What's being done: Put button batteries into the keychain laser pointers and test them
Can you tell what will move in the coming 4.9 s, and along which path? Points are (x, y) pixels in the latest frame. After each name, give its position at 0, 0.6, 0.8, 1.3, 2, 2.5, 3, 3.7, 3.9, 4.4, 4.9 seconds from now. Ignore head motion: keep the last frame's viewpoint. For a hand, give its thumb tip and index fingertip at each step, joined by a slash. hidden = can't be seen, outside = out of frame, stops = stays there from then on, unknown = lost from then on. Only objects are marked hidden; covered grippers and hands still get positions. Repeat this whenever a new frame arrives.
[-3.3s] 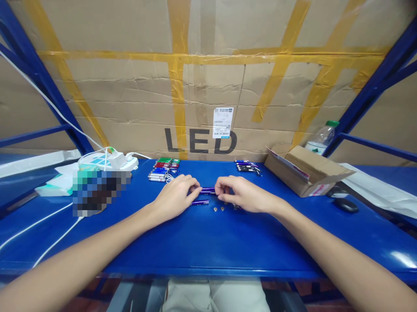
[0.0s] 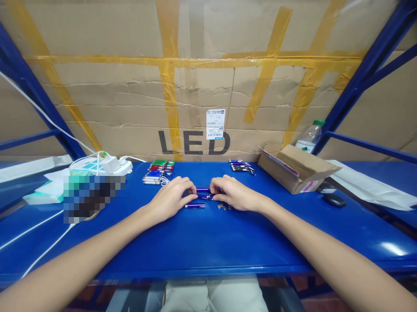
purple keychain laser pointer: (202, 191) (200, 185) (197, 183) stops
left hand: (197, 195)/(195, 195) (200, 189)/(198, 188) (197, 185)/(200, 182) (197, 185)/(201, 183) (198, 187)/(199, 185) (198, 186)/(199, 184) (198, 187)/(199, 185) stops
right hand: (213, 197)/(215, 195) (209, 182)/(209, 182) (209, 184)/(203, 183) (210, 188)/(203, 187) (210, 190)/(204, 188) (210, 189)/(203, 186) (209, 187)/(204, 183) (209, 186)/(203, 184) stops

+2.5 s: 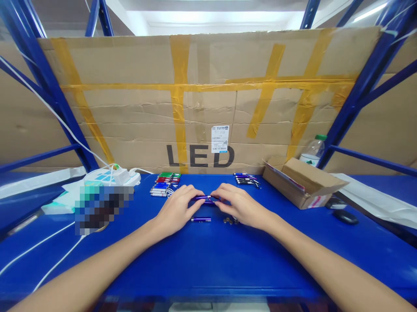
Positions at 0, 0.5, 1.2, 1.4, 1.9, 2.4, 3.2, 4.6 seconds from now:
right hand: (216, 203)/(209, 199) (215, 200)/(210, 196) (215, 199)/(209, 197) (215, 198)/(209, 196) (215, 197)/(209, 195) (216, 197)/(210, 194) (223, 200)/(218, 200) (230, 205)/(232, 207)

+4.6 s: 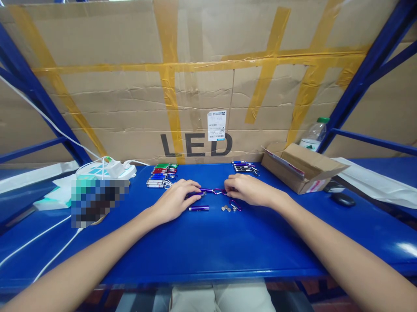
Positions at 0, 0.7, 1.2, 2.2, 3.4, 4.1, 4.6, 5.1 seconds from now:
right hand: (228, 193)/(230, 195) (211, 194)/(212, 196) (211, 190)/(213, 197) (210, 188)/(212, 193) (225, 194)/(230, 197) (219, 191)/(221, 194) (220, 195)/(219, 197) (224, 201)/(228, 202)

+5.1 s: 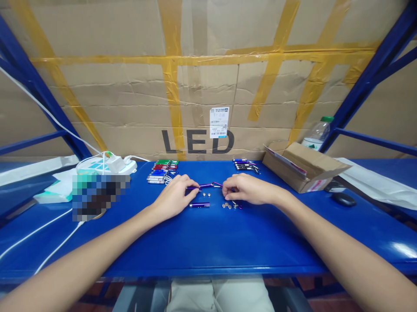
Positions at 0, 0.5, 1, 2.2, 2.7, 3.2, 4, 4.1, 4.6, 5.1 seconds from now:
right hand: (225, 199)/(229, 200) (223, 187)/(221, 189) (221, 190)/(215, 190) (219, 195)/(223, 198) (216, 194)/(205, 197) (215, 197)/(212, 198) (216, 196)/(216, 198) (217, 197)/(215, 198) (223, 195)/(221, 191) (224, 182)/(219, 187)

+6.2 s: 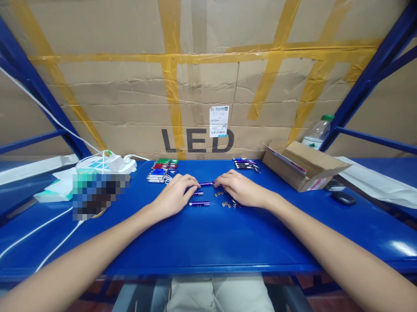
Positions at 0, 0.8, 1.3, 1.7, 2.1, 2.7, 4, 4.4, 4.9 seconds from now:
purple end cap with clip: hidden hidden hidden hidden hidden hidden (213, 179) (213, 179) (223, 165)
left hand: (198, 186)/(201, 189) (199, 185)/(199, 184) (207, 187)/(204, 188) (203, 183)/(206, 179) (203, 184)/(205, 179) (203, 185)/(206, 181) (206, 192)/(209, 182) (206, 193)/(210, 184) (202, 183)/(205, 179)
right hand: (224, 184)/(215, 189) (218, 186)/(200, 183) (215, 182)/(207, 183) (215, 178)/(210, 179) (214, 183)/(212, 182) (215, 185)/(209, 184) (213, 182)/(211, 189) (213, 182)/(207, 186) (224, 169)/(219, 167)

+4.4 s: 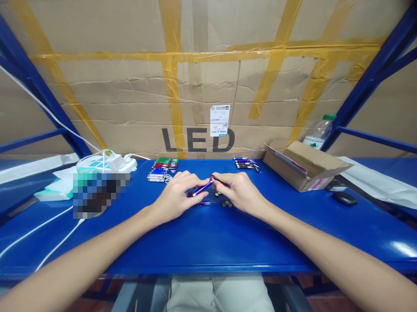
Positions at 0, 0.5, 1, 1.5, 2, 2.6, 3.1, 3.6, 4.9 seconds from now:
purple keychain laser pointer: (202, 187) (198, 180) (194, 181) (194, 181) (199, 184) (201, 184) (209, 179) (213, 172) (214, 171)
purple end cap with clip: (214, 179) (224, 165) (222, 180) (221, 181) hidden hidden (221, 182) stops
left hand: (207, 192)/(211, 183) (202, 183)/(206, 179) (199, 182)/(201, 180) (199, 181)/(201, 179) (205, 186)/(209, 182) (206, 187)/(209, 184) (207, 191)/(201, 184) (211, 206)/(205, 206) (194, 194)/(195, 193)
right hand: (213, 181)/(207, 186) (225, 169)/(219, 166) (225, 180)/(221, 180) (226, 178)/(222, 179) (212, 183)/(212, 189) (211, 184)/(214, 190) (219, 173)/(222, 180) (225, 169)/(226, 175) (225, 168)/(226, 174)

